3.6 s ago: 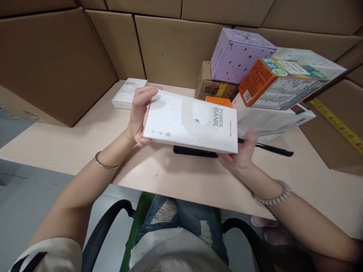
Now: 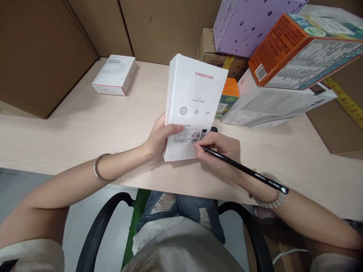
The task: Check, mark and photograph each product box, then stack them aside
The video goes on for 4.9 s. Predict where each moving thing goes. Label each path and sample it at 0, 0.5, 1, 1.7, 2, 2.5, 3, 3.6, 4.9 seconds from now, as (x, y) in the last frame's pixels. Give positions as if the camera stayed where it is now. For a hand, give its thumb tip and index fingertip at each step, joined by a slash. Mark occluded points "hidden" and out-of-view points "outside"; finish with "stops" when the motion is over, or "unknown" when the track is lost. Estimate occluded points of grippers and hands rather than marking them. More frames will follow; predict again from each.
black smartphone: (214, 130) (214, 130) (214, 130) (196, 137) (202, 128) (211, 128) (211, 128) (200, 135) (189, 134)
black pen: (241, 167) (198, 188) (171, 161) (174, 160) stops
white power bank box: (193, 107) hidden hidden hidden hidden hidden hidden hidden (197, 40)
left hand: (183, 127)/(184, 113) (162, 96)/(157, 86) (158, 87)/(152, 80) (156, 86)/(152, 80) (151, 83)/(146, 76) (164, 90)/(157, 85) (166, 96)/(157, 84) (165, 97)/(157, 84) (182, 85)/(184, 71)
right hand: (196, 145)/(196, 153) (197, 153)/(188, 159) (194, 157)/(192, 156) (199, 146)/(197, 125) (201, 143)/(208, 113) (203, 148)/(222, 112) (200, 152)/(225, 110) (197, 152)/(206, 117) (189, 145)/(189, 127)

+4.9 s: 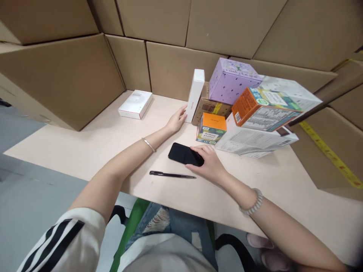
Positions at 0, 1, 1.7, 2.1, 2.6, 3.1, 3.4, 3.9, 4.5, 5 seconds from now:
black smartphone: (186, 155) (175, 155) (179, 155) stops
black pen: (172, 175) (172, 175) (172, 175) (172, 175) (172, 175) (172, 175) (172, 175) (172, 175) (175, 178) (223, 187)
white power bank box: (136, 104) (137, 104) (195, 113) (219, 148) (217, 157) (223, 161) (210, 154) (197, 141) (193, 147) (199, 152)
left hand: (186, 115)/(188, 105) (144, 117)/(128, 99) (168, 146)/(163, 115) (176, 159)/(189, 122) (185, 165)/(198, 134) (181, 157)/(187, 135) (177, 150)/(186, 139) (177, 147)/(178, 134) (176, 150)/(182, 147) (185, 157)/(189, 155)
right hand: (187, 164)/(188, 149) (183, 164)/(179, 150) (205, 156)/(201, 138) (226, 152)/(222, 153) (223, 164)/(217, 156) (204, 171)/(211, 150) (213, 164)/(225, 143) (205, 161)/(208, 161) (197, 173)/(193, 178) (205, 166)/(203, 169)

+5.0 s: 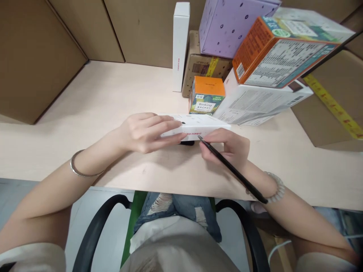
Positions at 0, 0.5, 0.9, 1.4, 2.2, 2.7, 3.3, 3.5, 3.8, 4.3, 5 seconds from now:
black smartphone: (186, 143) (186, 143) (186, 143) (186, 143) (167, 131) (188, 91) (184, 89) (182, 92) (179, 104) (187, 135) (189, 126)
black pen: (233, 168) (242, 161) (187, 174) (171, 180) stops
white power bank box: (194, 127) (192, 128) (186, 121) (161, 104) (152, 96) (148, 98) (145, 99) (144, 99) (146, 101) (163, 98) (131, 79)
left hand: (177, 137)/(181, 133) (178, 139)/(184, 136) (165, 128)/(168, 119) (146, 106)/(151, 93) (145, 104)/(150, 94) (147, 104)/(150, 97) (150, 105)/(150, 100) (150, 105)/(150, 100) (147, 104)/(149, 98) (148, 111)/(150, 95) (117, 88)/(109, 86)
right hand: (202, 144)/(201, 148) (202, 139)/(199, 146) (192, 150)/(187, 154) (186, 159)/(180, 156) (179, 138)/(172, 121) (189, 125)/(201, 77) (184, 126)/(199, 77) (182, 130)/(200, 77) (183, 133)/(189, 88) (189, 149)/(188, 122) (192, 139)/(191, 119)

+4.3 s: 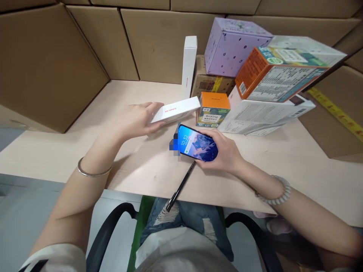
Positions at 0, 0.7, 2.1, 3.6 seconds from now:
black smartphone: (196, 144) (197, 136) (198, 138) (194, 138)
white power bank box: (175, 112) (149, 97) (178, 69) (179, 68)
left hand: (161, 122)/(162, 108) (136, 103)/(129, 102) (182, 93)/(170, 82) (175, 124)/(170, 114)
right hand: (197, 157)/(196, 132) (200, 148)/(198, 129) (206, 140)/(203, 128) (197, 147)/(191, 137)

